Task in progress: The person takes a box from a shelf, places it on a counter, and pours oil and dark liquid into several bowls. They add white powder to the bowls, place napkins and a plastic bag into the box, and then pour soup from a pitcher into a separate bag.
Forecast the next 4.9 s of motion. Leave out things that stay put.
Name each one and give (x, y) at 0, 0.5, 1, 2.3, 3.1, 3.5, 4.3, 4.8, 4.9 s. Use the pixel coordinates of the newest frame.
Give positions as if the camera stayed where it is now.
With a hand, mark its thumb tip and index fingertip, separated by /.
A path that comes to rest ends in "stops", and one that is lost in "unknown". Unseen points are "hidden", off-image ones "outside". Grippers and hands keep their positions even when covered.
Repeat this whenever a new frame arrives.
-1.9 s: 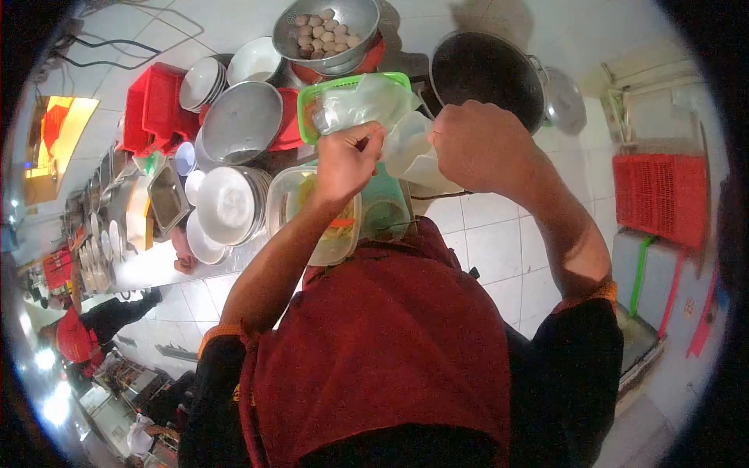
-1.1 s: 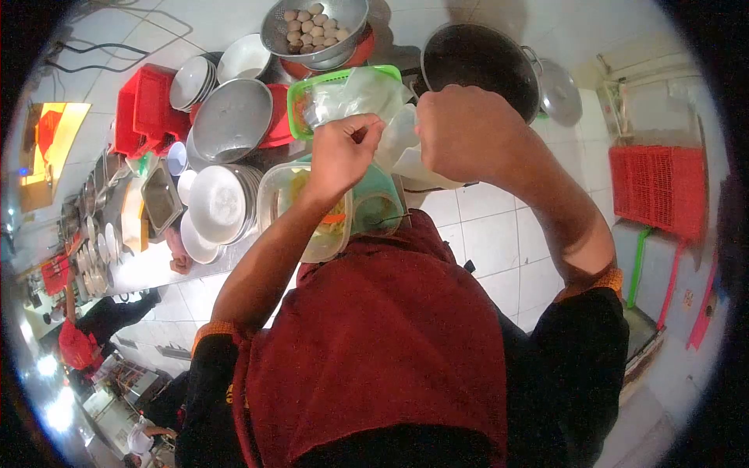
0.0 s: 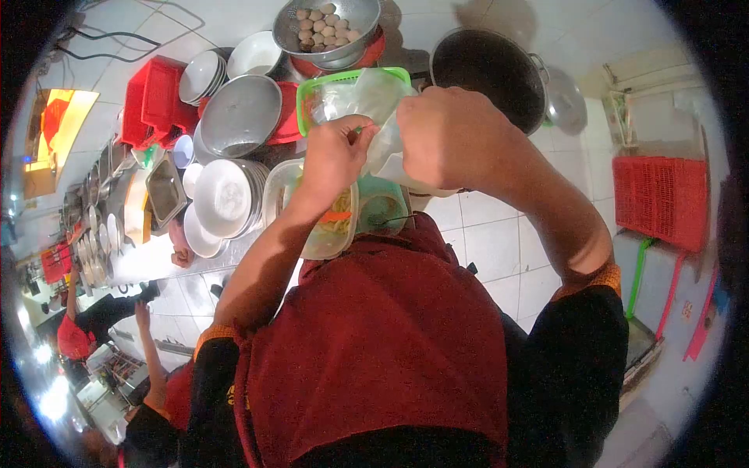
translucent plastic pitcher: (401, 160) (395, 162) (395, 171) (288, 204) stops
small clear plastic bag: (372, 145) (371, 146) (373, 147) (324, 125) (195, 300) (178, 332) (150, 276) (143, 258) (144, 257)
left hand: (374, 127)/(369, 124) (370, 127)/(367, 124) (373, 128)/(370, 124) (315, 102)/(318, 104) (177, 288)/(179, 283) (175, 327)/(175, 323) (149, 272)/(147, 273) (139, 255)/(138, 254) (138, 253)/(138, 254)
right hand: (415, 143)/(424, 130) (414, 141)/(419, 129) (403, 140)/(410, 128) (424, 146)/(424, 159) (193, 288)/(188, 277) (165, 330)/(168, 327) (142, 271)/(144, 268) (136, 249)/(136, 244) (140, 246)/(140, 241)

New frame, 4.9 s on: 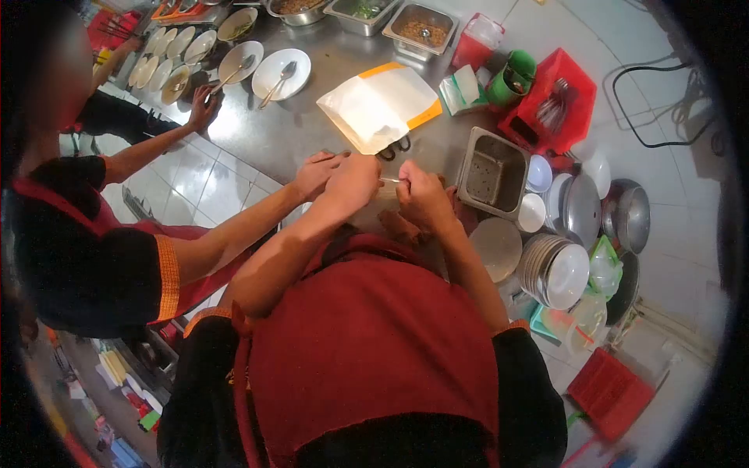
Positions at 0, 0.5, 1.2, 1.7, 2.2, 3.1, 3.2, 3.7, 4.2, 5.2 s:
small clear plastic bag: (389, 194) (385, 139) (423, 107) (469, 72) (456, 99) (447, 140) (458, 124) (706, 208) (555, 202) (410, 207)
left hand: (376, 177)/(370, 175) (391, 167)/(389, 157) (452, 88)/(444, 70) (491, 47)/(482, 37) (463, 62)/(465, 59) (433, 123)/(438, 126) (446, 109)/(451, 110) (709, 160)/(702, 143) (586, 314)/(606, 286) (415, 183)/(415, 178)
right hand: (403, 180)/(405, 173) (383, 177)/(388, 167) (446, 45)/(456, 43) (523, 17)/(558, 30) (488, 76)/(491, 25) (456, 135)/(466, 153) (469, 123)/(482, 141) (693, 163)/(693, 198) (651, 234)/(651, 191) (423, 190)/(420, 184)

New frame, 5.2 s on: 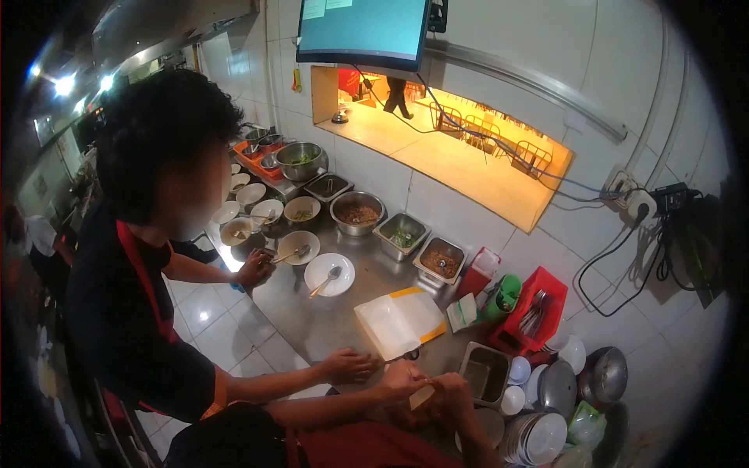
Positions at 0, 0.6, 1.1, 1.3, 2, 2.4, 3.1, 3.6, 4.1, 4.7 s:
left hand: (427, 379)/(427, 377) (416, 385)/(417, 382) (409, 386)/(409, 384) (409, 387)/(409, 385) (405, 390)/(409, 386) (408, 389)/(410, 385) (407, 388)/(409, 385) (417, 387)/(418, 385) stops
right hand: (433, 384)/(431, 380) (420, 382)/(423, 379) (409, 389)/(414, 381) (405, 388)/(415, 380) (406, 392)/(410, 387) (406, 392)/(411, 387) (407, 391)/(415, 387) (418, 392)/(423, 388) (419, 388)/(423, 387) (421, 386)/(425, 384)

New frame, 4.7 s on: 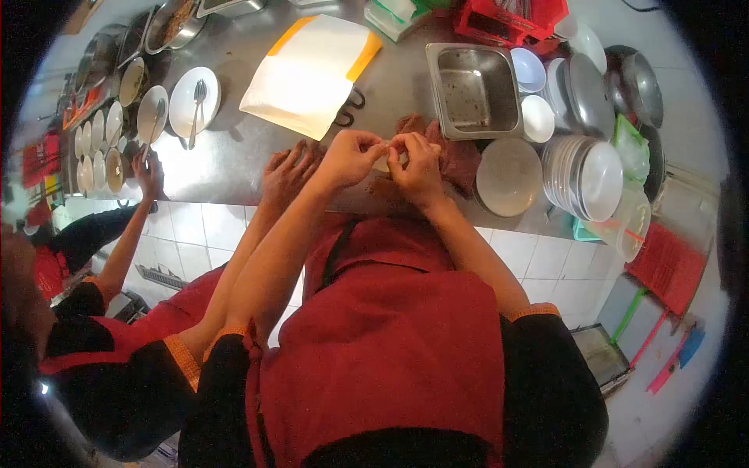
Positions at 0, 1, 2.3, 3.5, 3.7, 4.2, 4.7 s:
small clear plastic bag: (384, 160) (380, 163) (372, 141) (384, 141) (381, 140) (381, 152) (385, 155)
left hand: (386, 147)/(382, 146) (375, 146)/(377, 154) (371, 134)/(373, 126) (384, 151)/(382, 146) (382, 150)/(382, 145) (380, 159)/(383, 150) (382, 157)/(383, 148)
right hand: (390, 150)/(394, 143) (381, 149)/(384, 145) (372, 136)/(360, 130) (382, 140)/(380, 136) (378, 140)/(383, 137) (380, 155)/(393, 157) (385, 152)/(399, 161)

